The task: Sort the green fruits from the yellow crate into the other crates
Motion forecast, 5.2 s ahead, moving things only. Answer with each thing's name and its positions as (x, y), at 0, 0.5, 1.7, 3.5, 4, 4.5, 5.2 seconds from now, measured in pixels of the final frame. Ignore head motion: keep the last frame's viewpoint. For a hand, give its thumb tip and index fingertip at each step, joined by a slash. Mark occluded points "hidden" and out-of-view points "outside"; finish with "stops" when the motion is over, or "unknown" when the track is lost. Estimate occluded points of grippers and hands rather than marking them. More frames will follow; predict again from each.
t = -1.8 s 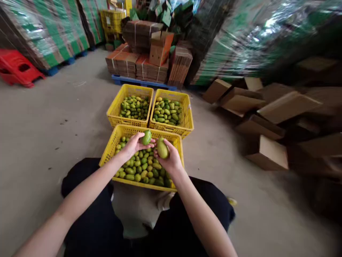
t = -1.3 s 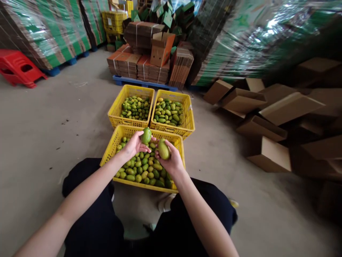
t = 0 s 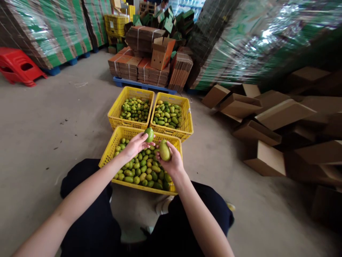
large yellow-green mango: (165, 151) (167, 148) (164, 141) (142, 176) hidden hidden hidden
left hand: (149, 134)/(152, 135) (151, 135)/(151, 136) (153, 145)/(153, 135) (129, 155)/(135, 156) (125, 149)/(129, 144) (124, 156)/(127, 148) (119, 158)/(120, 153)
right hand: (165, 141)/(161, 141) (170, 143)/(165, 140) (160, 147)/(167, 135) (141, 165)/(140, 171) unknown

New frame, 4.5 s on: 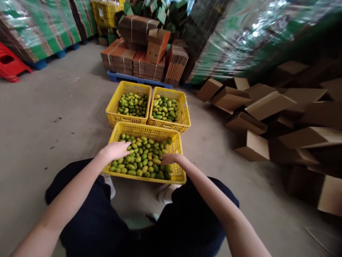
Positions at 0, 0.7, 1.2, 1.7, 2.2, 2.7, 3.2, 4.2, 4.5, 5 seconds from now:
spotted yellowish mango: hidden hidden (158, 146) (173, 141) (181, 142) (175, 136) (171, 131) (165, 135) (162, 136) (169, 130)
light green mango: hidden hidden hidden hidden hidden (146, 148) (154, 127) (154, 133) (153, 132) (158, 131)
left hand: (129, 151)/(130, 144) (123, 154)/(123, 149) (129, 150)/(129, 146) (133, 157)/(132, 155) (140, 148)/(139, 145) (148, 148)/(145, 145) (159, 133)/(154, 123) (155, 125)/(154, 136) (155, 126)/(155, 136) (158, 132)/(155, 123)

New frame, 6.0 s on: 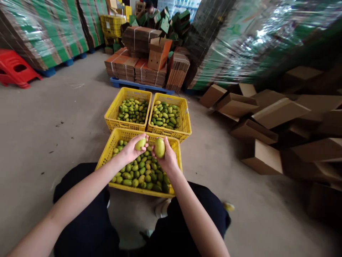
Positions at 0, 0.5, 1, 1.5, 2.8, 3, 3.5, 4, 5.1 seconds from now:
spotted yellowish mango: (160, 148) (156, 155) (158, 153) (157, 149) (163, 148) (159, 148) (158, 148) (159, 147) (150, 182)
left hand: (146, 133)/(147, 137) (143, 132)/(145, 146) (143, 135)/(142, 144) (141, 139)/(147, 140) (140, 132)/(146, 135) (137, 135)/(140, 133) (137, 137)/(143, 131) (136, 136)/(141, 134) (131, 170)/(132, 165)
right hand: (164, 135)/(157, 140) (156, 160)/(149, 153) (152, 162)/(151, 150) (160, 139)/(152, 139) (166, 139)/(160, 135) (166, 139)/(158, 135) (163, 139)/(158, 135) (163, 139)/(161, 137) (148, 178)/(145, 173)

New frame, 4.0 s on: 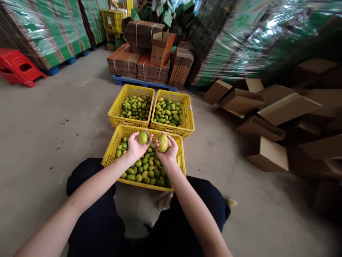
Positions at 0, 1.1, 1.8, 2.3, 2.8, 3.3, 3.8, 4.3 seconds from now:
spotted yellowish mango: (163, 143) (154, 177) hidden hidden hidden hidden hidden hidden
dark green mango: hidden hidden hidden hidden hidden hidden (172, 167) (174, 157)
left hand: (140, 132)/(145, 131) (135, 166)/(136, 161) (133, 150)/(131, 153) (129, 165)/(132, 162) (128, 162)/(133, 159) (138, 163)/(139, 160) (145, 177)/(150, 172) (148, 168)/(144, 166)
right hand: (167, 136)/(164, 133) (152, 173)/(149, 168) (177, 138)/(178, 136) (152, 169)/(151, 167) (145, 166)/(142, 161) (149, 169)/(148, 164) (172, 160)/(168, 162) (174, 152)/(171, 150)

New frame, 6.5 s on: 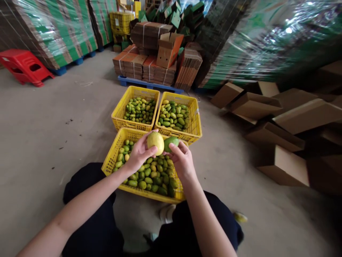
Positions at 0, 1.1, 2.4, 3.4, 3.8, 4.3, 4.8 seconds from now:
dark green mango: (171, 144) (171, 143) (160, 149) (141, 151) (145, 147) (146, 144) (156, 141)
pale yellow mango: (156, 143) (157, 143) (159, 161) (168, 161) (166, 155) (166, 152) (170, 148)
left hand: (157, 147)/(157, 130) (160, 152)/(158, 133) (154, 152)/(160, 144) (147, 136)/(143, 146) (144, 139)/(148, 140) (144, 138)/(152, 141) (158, 146)/(155, 134)
right hand: (170, 144)/(171, 142) (167, 147)/(172, 132) (152, 161)/(158, 139) (165, 149)/(167, 151) (167, 148)/(169, 147) (168, 143)/(164, 143) (166, 151)/(170, 141)

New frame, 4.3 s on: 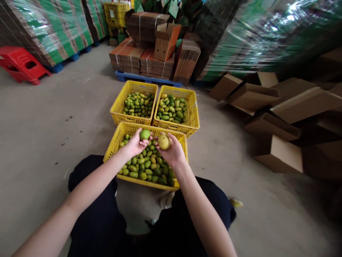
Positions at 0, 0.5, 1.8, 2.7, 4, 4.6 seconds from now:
dark green mango: (145, 135) (154, 131) (144, 136) (144, 136) (148, 134) (148, 133)
left hand: (143, 129)/(150, 132) (156, 135)/(153, 125) (145, 126)/(148, 131) (144, 127)/(149, 130) (143, 126)/(156, 136) (141, 126)/(157, 136)

